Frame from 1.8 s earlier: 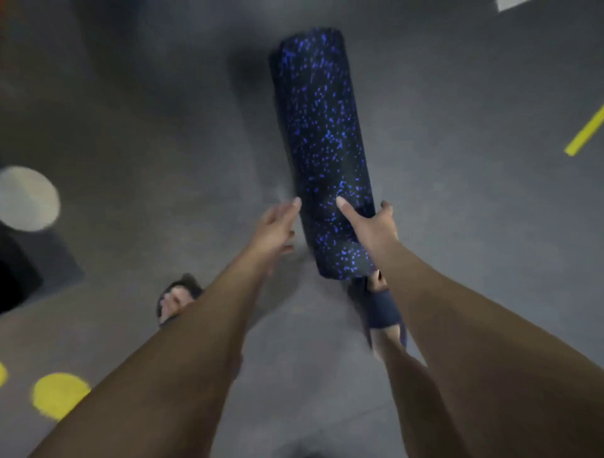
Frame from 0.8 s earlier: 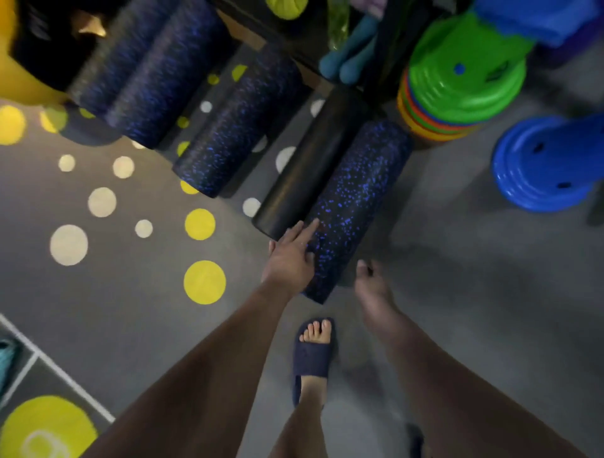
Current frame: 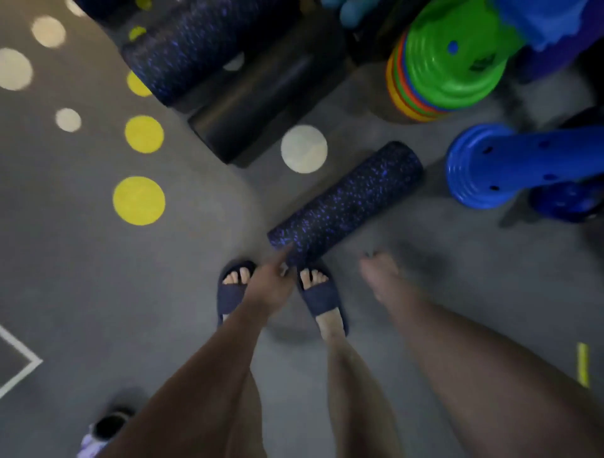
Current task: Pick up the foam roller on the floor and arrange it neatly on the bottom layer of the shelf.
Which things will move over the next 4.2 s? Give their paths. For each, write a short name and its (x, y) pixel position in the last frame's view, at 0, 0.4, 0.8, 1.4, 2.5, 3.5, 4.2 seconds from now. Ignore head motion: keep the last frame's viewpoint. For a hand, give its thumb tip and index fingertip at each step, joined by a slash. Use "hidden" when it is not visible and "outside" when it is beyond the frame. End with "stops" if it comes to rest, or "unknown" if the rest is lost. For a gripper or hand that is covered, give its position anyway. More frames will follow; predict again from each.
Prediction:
black foam roller with blue speckles: (347, 202) (349, 195) (316, 143) (233, 36) (222, 41) stops
purple-pink knobby foam roller: (102, 437) (102, 437) (102, 437) (102, 437) (102, 437) outside outside
left hand: (293, 269)/(289, 248) (305, 261)/(301, 199) (274, 243)/(243, 170) (184, 114)/(166, 39) outside outside outside
right hand: (363, 254)/(376, 256) (331, 208)/(340, 221) (277, 172)/(303, 180) (230, 76)/(258, 82) outside/(2, 237) outside/(75, 456) outside

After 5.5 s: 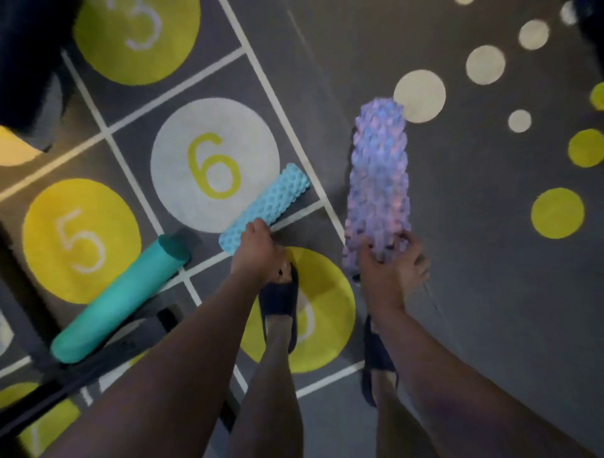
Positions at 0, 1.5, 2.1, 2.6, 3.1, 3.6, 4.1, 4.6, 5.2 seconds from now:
purple-pink knobby foam roller: (379, 184) outside outside stops
small light blue textured foam roller: (265, 208) (471, 144) outside outside outside stops
long smooth teal foam roller: (120, 298) (120, 298) (120, 298) (120, 298) (120, 298) (120, 298) (120, 298) (111, 299) outside
left hand: (276, 247)/(266, 235) outside outside outside outside (400, 121)/(401, 108) (64, 369)/(58, 355) (148, 313)/(108, 298) outside
right hand: (362, 240)/(396, 234) outside outside outside outside (503, 64)/(502, 60) (98, 262)/(115, 236) (168, 273)/(147, 246) outside

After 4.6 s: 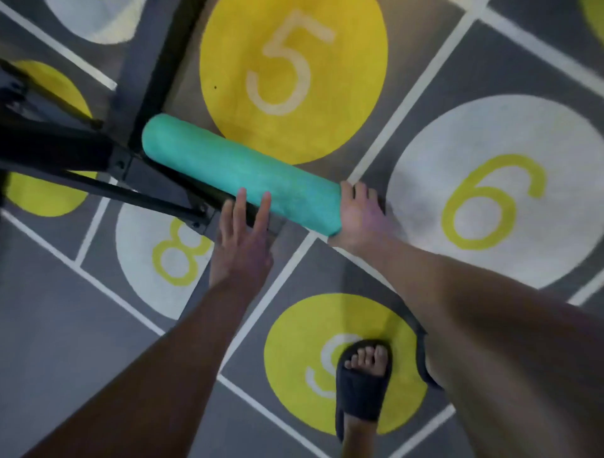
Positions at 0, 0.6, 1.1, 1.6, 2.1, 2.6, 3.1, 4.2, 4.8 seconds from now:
long smooth teal foam roller: (247, 177) outside outside outside outside outside stops

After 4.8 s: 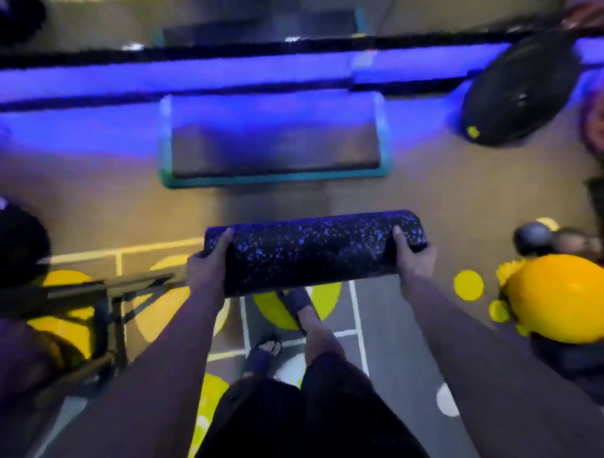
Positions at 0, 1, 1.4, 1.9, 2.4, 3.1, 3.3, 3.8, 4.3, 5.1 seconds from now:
black foam roller with blue speckles: (314, 252) outside outside outside outside outside stops
left hand: (229, 231)/(223, 249) outside outside outside outside outside outside outside outside outside
right hand: (393, 226)/(405, 239) outside outside outside outside outside outside outside outside outside

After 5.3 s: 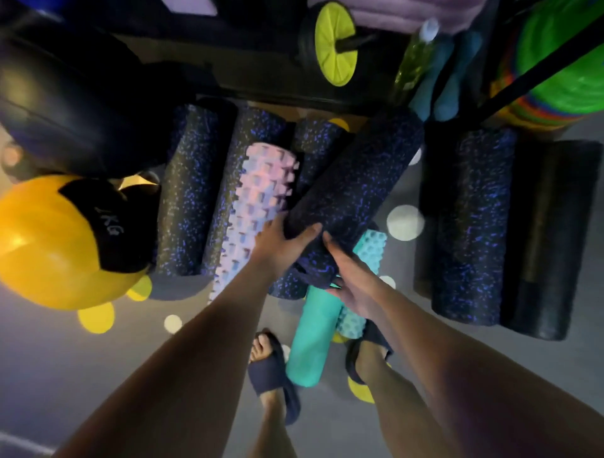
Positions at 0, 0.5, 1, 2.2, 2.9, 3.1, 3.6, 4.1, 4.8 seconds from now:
purple-pink knobby foam roller: (251, 222) (251, 222) (251, 222) (251, 222) (251, 222) (251, 222) (258, 233) (204, 220) (258, 228)
long smooth teal foam roller: (315, 326) (315, 326) (315, 326) (315, 326) (315, 326) (315, 326) (315, 326) (315, 326) (328, 288)
black foam roller with blue speckles: (354, 196) (266, 267) hidden outside outside stops
left hand: (321, 224)/(295, 221) (161, 358)/(227, 361) unknown
right hand: (318, 235)/(321, 244) outside unknown

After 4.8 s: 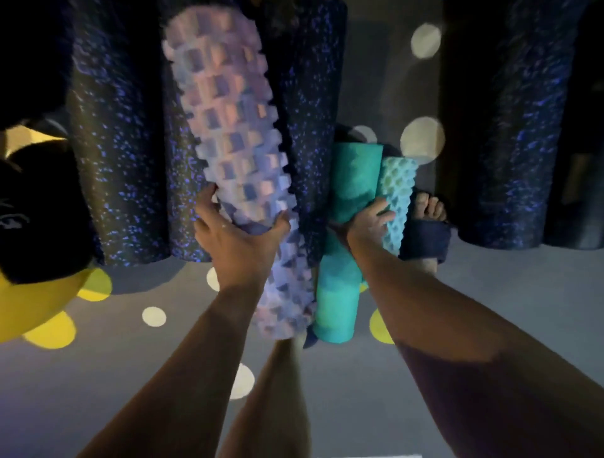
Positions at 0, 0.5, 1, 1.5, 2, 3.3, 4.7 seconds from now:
purple-pink knobby foam roller: (247, 179) (259, 223) hidden hidden hidden hidden hidden
long smooth teal foam roller: (346, 241) (383, 203) hidden hidden hidden hidden hidden
left hand: (287, 217)/(221, 190) (322, 299)/(189, 200) unknown
right hand: (323, 226)/(374, 210) (382, 221)/(438, 174) unknown

